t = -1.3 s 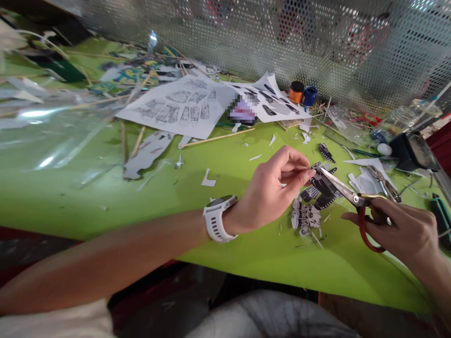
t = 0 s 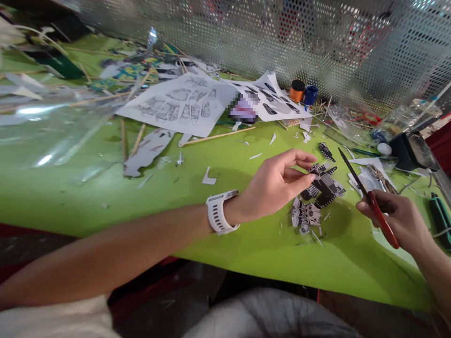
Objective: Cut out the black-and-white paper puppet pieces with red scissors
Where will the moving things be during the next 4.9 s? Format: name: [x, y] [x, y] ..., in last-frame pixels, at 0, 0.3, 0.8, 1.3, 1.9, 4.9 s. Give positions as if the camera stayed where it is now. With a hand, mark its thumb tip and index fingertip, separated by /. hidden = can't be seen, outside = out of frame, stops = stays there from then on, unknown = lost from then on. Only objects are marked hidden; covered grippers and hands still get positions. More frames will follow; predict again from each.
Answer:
red-handled scissors: [369, 198] [370, 193] [381, 180] [377, 185] [371, 188] [361, 200]
black-and-white paper puppet piece: [323, 181] [327, 186] [338, 196] [334, 198] [334, 199] [321, 168]
left hand: [316, 180]/[318, 167] [317, 190]/[322, 193] [329, 212]/[336, 196] [322, 205]/[332, 198] [321, 205]/[323, 207] [318, 168]/[319, 160]
right hand: [351, 211]/[368, 217] [352, 218]/[357, 208] [346, 209]/[358, 193] [342, 213]/[352, 200] [340, 214]/[347, 200] [348, 220]/[366, 219]

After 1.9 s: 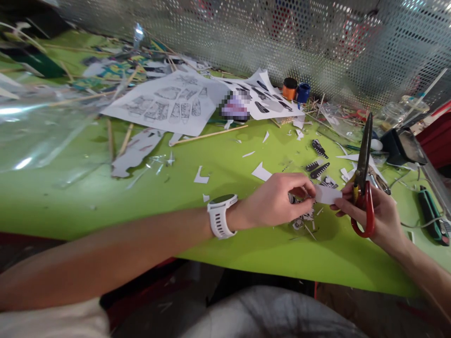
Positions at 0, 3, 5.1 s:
red-handled scissors: [362, 182] [353, 194] [355, 197]
black-and-white paper puppet piece: [327, 194] [313, 164] [312, 164]
left hand: [314, 201]/[316, 202] [310, 164]/[311, 156] [308, 163]/[310, 156]
right hand: [332, 209]/[340, 195] [341, 214]/[358, 213] [345, 214]/[363, 215]

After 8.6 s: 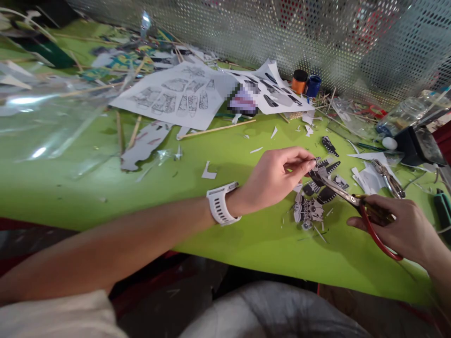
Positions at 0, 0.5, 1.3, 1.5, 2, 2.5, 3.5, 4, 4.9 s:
red-handled scissors: [356, 202] [362, 198] [362, 196] [362, 197] [362, 198] [361, 196] [366, 199] [362, 201] [362, 203]
left hand: [316, 167]/[317, 168] [317, 167]/[315, 168] [319, 169]/[319, 167] [319, 170]/[320, 168] [317, 171]/[317, 167] [316, 172]/[317, 168] [317, 171]/[323, 166] [311, 167]/[329, 166] [313, 173]/[331, 174]
right hand: [347, 221]/[360, 217] [350, 213]/[362, 216] [353, 209]/[364, 206] [354, 208]/[362, 205] [351, 212]/[360, 204] [352, 210]/[366, 210] [353, 210]/[362, 210] [352, 214]/[364, 217] [354, 220]/[360, 210]

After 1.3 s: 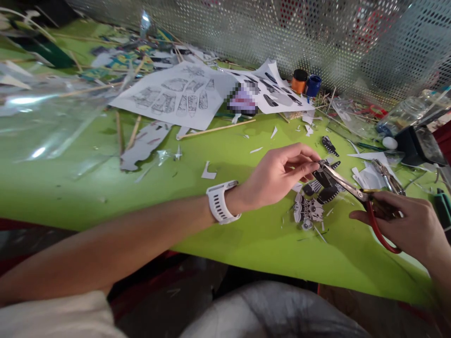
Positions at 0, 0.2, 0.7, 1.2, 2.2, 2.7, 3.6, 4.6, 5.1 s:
black-and-white paper puppet piece: [325, 178] [326, 179] [327, 178] [326, 179] [326, 178] [315, 176] [315, 182] [314, 181] [317, 179]
left hand: [319, 169]/[319, 167] [319, 170]/[320, 168] [317, 171]/[318, 167] [316, 172]/[317, 167] [317, 171]/[324, 166] [311, 167]/[329, 166] [313, 173]/[331, 173] [313, 171]/[329, 172] [317, 168]/[323, 168]
right hand: [353, 209]/[364, 206] [354, 208]/[363, 205] [351, 212]/[360, 204] [353, 210]/[366, 210] [354, 210]/[363, 210] [352, 214]/[364, 217] [354, 220]/[360, 210] [353, 222]/[371, 220] [358, 215]/[369, 212]

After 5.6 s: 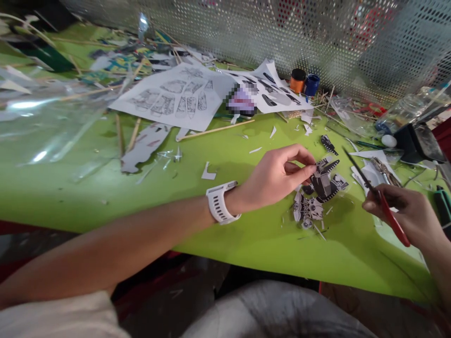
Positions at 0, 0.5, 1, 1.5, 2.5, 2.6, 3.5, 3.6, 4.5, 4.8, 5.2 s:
red-handled scissors: [371, 191] [377, 182] [376, 182] [367, 187] [372, 185] [373, 185] [353, 190] [353, 190] [353, 192] [358, 188] [358, 189]
black-and-white paper puppet piece: [322, 180] [334, 195] [334, 198] [333, 200] [331, 194] [332, 194] [323, 166] [324, 166] [321, 169] [323, 167] [324, 167]
left hand: [316, 172]/[313, 170] [328, 195]/[333, 185] [327, 197]/[325, 195] [330, 198]/[320, 197] [317, 169]/[316, 168] [317, 171]/[317, 166] [314, 169]/[312, 163] [314, 170]/[313, 163] [313, 164]/[313, 161] stops

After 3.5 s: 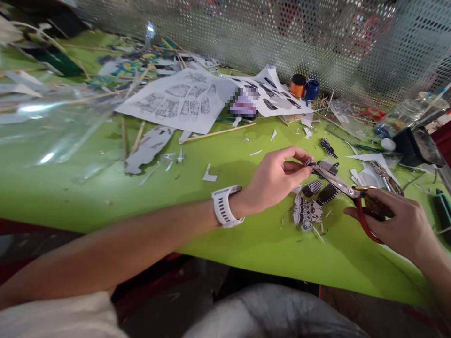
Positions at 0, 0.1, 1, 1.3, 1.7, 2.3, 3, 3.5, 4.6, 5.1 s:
black-and-white paper puppet piece: [323, 169] [323, 169] [320, 172] [322, 170] [323, 170] [322, 173] [322, 175] [322, 176] [323, 182] [319, 182]
right hand: [348, 207]/[357, 199] [349, 207]/[357, 198] [347, 210]/[360, 205] [351, 207]/[360, 202] [350, 207]/[358, 200] [351, 211]/[357, 204] [350, 208]/[358, 209] [357, 206]/[368, 210] [349, 209]/[359, 209] [349, 214]/[363, 214]

